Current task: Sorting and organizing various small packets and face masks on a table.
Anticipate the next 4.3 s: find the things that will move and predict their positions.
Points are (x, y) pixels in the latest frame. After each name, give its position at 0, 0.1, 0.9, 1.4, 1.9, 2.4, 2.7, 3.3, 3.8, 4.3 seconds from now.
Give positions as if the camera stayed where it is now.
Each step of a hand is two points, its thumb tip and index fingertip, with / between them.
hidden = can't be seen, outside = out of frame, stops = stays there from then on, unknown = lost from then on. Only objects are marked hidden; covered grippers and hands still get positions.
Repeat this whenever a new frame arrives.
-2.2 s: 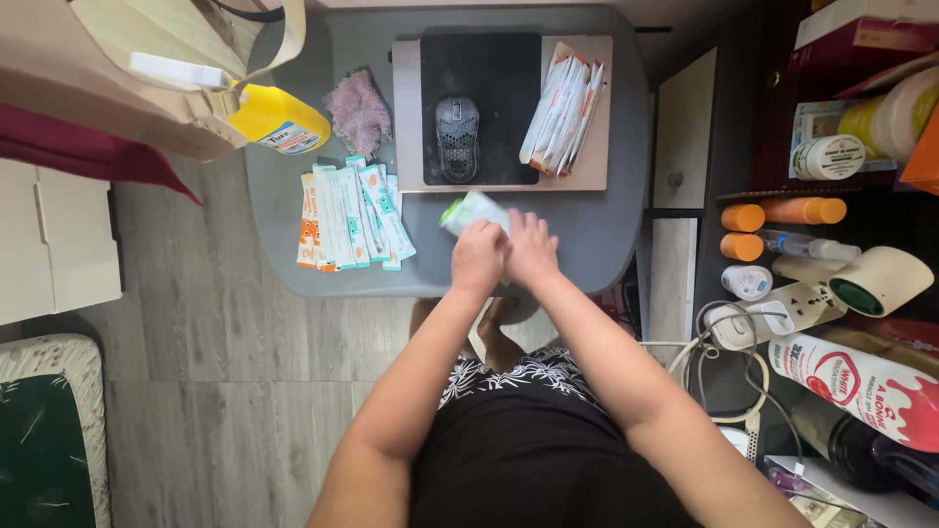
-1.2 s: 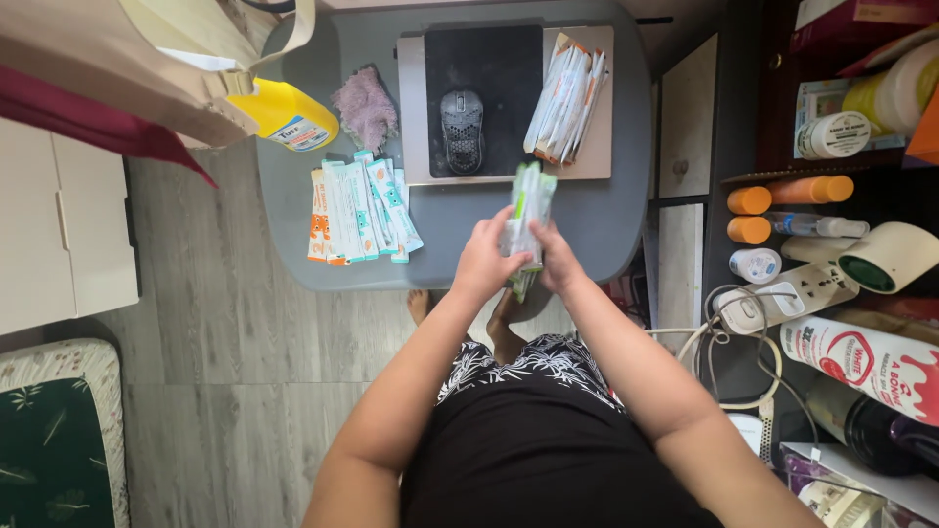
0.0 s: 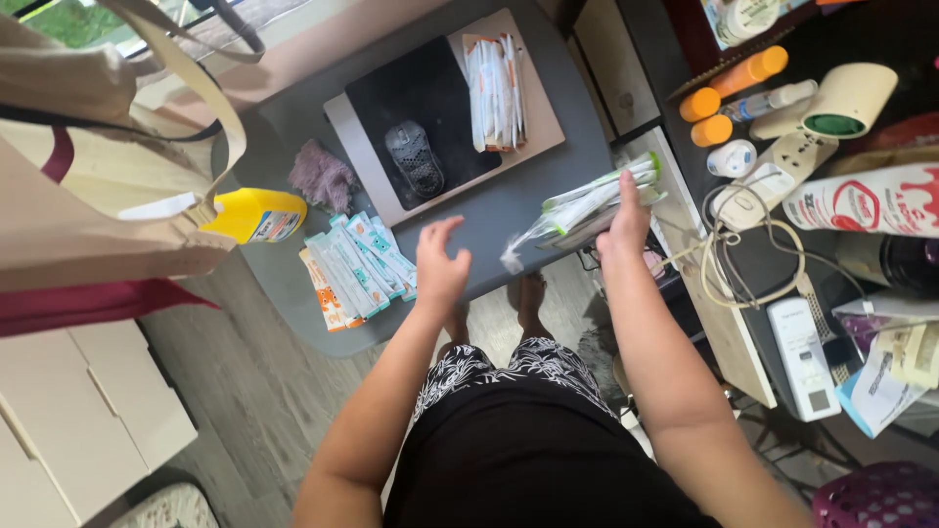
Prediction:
bundle of green-and-white stick packets: (594, 202) (586, 206) (545, 219) (514, 210) stops
clear plastic wrapper strip: (512, 257) (509, 275) (461, 253) (444, 230) hidden hidden hidden (649, 420) (665, 419) hidden
left hand: (482, 258)/(486, 227) (496, 242)/(494, 216) (454, 245)/(457, 243) (422, 218)/(421, 201) (610, 405)/(622, 392) (694, 503)/(704, 489) (690, 503)/(666, 490) (654, 419)/(649, 409) (658, 421)/(660, 409) (609, 447)/(610, 437)
right hand: (627, 174)/(621, 172) (614, 179)/(617, 175) (569, 183)/(566, 189) (537, 230)/(565, 218) (641, 341)/(631, 334) (676, 501)/(660, 482) (668, 506)/(660, 503) (668, 464)/(668, 455) (658, 455)/(658, 445) (629, 430)/(625, 419)

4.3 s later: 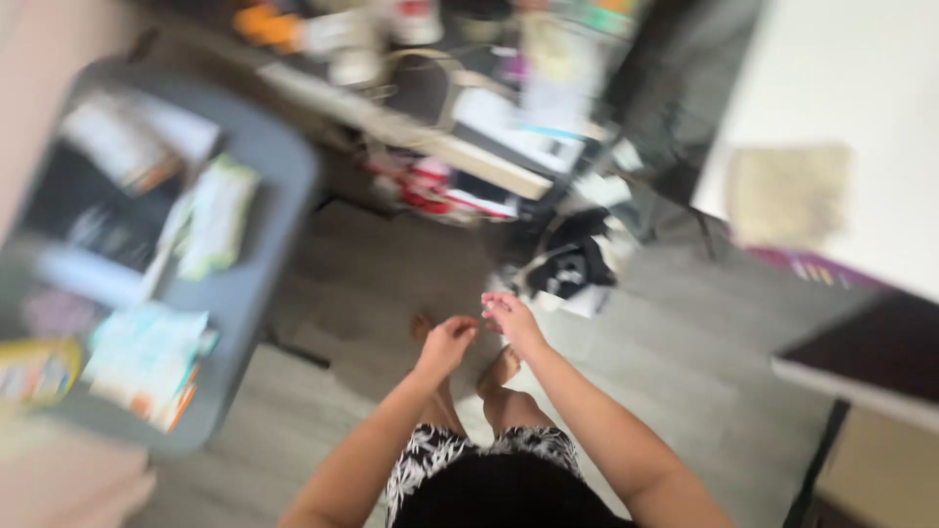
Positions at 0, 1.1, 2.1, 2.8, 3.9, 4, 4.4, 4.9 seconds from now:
bundle of green-and-white stick packets: (219, 216) (232, 212) (238, 218) (235, 214) (234, 211) (236, 211) (249, 218) (256, 219)
left hand: (472, 327)/(473, 319) (211, 228)/(208, 215) (237, 224)/(223, 217) (229, 220)/(210, 213) (218, 213)/(213, 213) (233, 210)/(225, 208) (251, 210)/(235, 205) (218, 209)/(203, 189)
right hand: (492, 301)/(486, 296) (233, 203)/(228, 172) (226, 204)/(228, 201) (220, 207)/(220, 198) (233, 194)/(235, 190) (235, 194)/(236, 190) (241, 189)/(239, 187) (281, 198)/(290, 189)

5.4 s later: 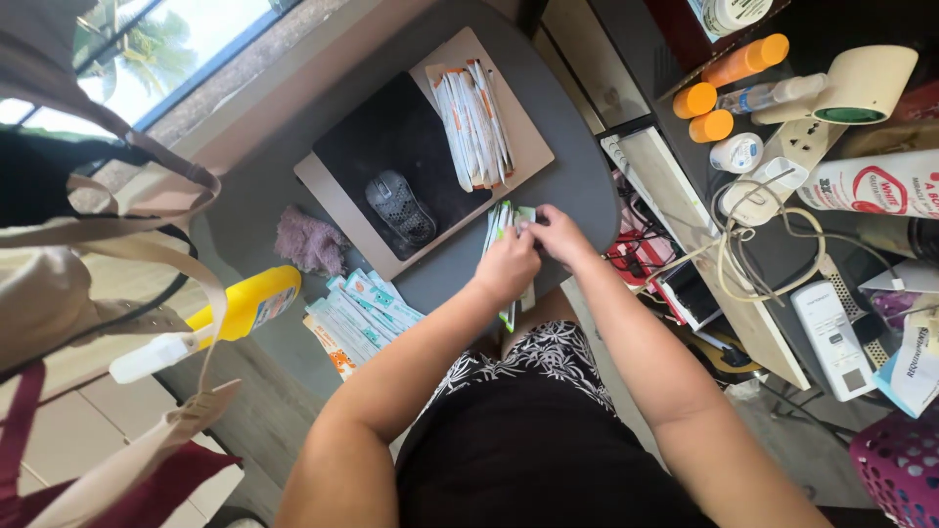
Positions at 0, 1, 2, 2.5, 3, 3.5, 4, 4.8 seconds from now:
bundle of green-and-white stick packets: (512, 257) (513, 266) (521, 267) (538, 284) (539, 277) (541, 276) (543, 273) (558, 259)
left hand: (525, 261)/(525, 250) (508, 248)/(512, 232) (523, 246)/(518, 233) (531, 266)/(522, 251) (534, 254)/(528, 248) (546, 253)/(542, 241) (549, 238)/(546, 231) (544, 241)/(539, 237)
right hand: (524, 222)/(527, 216) (514, 222)/(522, 214) (508, 213)/(526, 223) (501, 224)/(516, 233) (497, 221)/(513, 222) (506, 205)/(521, 214) (511, 201)/(526, 208) (539, 216)/(526, 209)

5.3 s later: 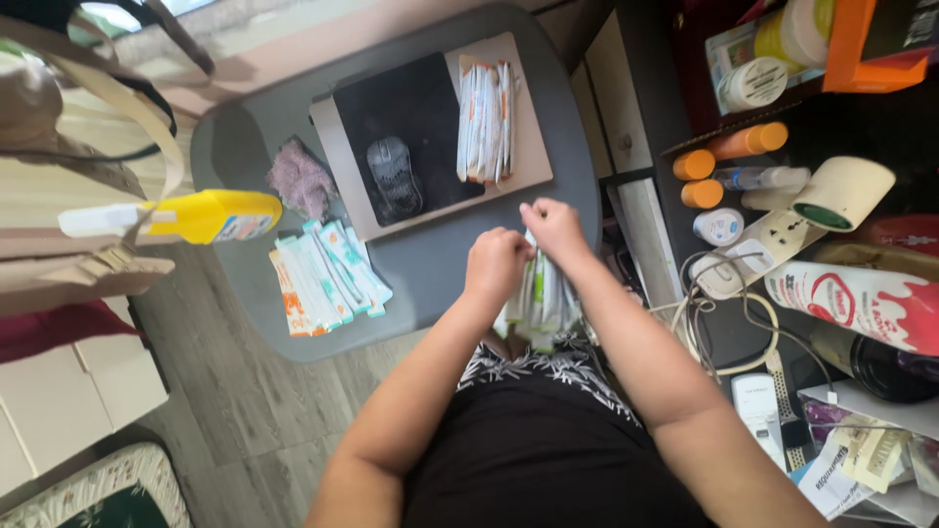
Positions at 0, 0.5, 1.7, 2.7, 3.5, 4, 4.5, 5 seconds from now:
bundle of green-and-white stick packets: (538, 290) (506, 287) (519, 293) (507, 282) (518, 256) (538, 244) (500, 266) (468, 289)
single green-and-white stick packet: hidden hidden hidden hidden hidden (474, 274) (354, 274) (300, 262)
left hand: (533, 254)/(526, 248) (508, 248)/(510, 231) (513, 260)/(516, 253) (512, 249)/(516, 240) (485, 271)/(480, 246) (467, 290)/(465, 260) (367, 305)/(356, 281) (344, 296)/(313, 273)
right hand: (521, 207)/(528, 217) (510, 216)/(511, 229) (509, 221)/(521, 236) (516, 209)/(516, 224) (554, 197)/(557, 205) (578, 190)/(575, 189) (545, 212)/(540, 215) (513, 235)/(506, 240)

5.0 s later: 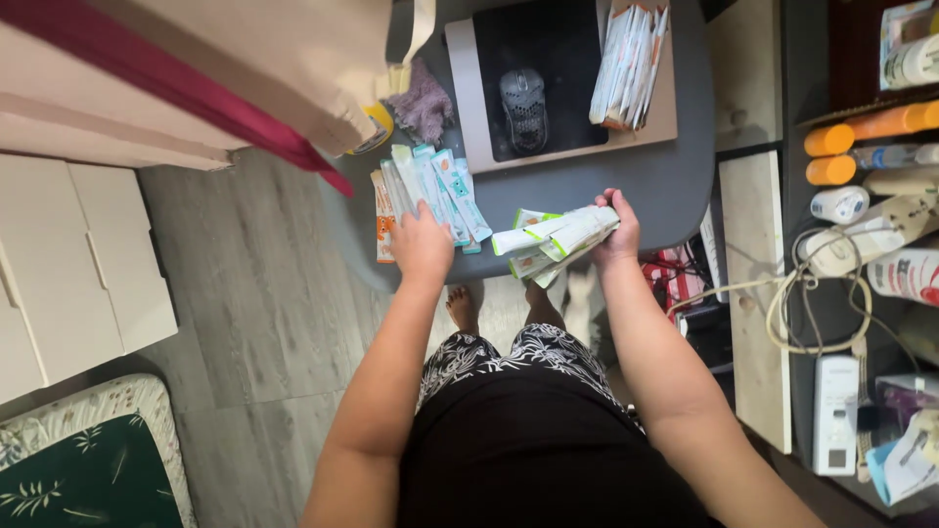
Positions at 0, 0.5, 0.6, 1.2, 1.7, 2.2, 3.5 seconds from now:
bundle of green-and-white stick packets: (559, 241) (535, 274) (531, 281) (561, 246) (599, 230) (606, 224) (609, 244)
left hand: (443, 226)/(414, 197) (490, 247)/(498, 242) (497, 253)/(513, 255) (528, 262)/(523, 229) (568, 268)/(556, 243) (589, 260)/(581, 263) (622, 223)/(624, 216)
right hand: (619, 191)/(610, 194) (596, 217)/(585, 218) (591, 222)/(579, 221) (555, 237)/(579, 210) (609, 222)/(615, 204) (620, 198)/(606, 197) (612, 180)/(599, 188)

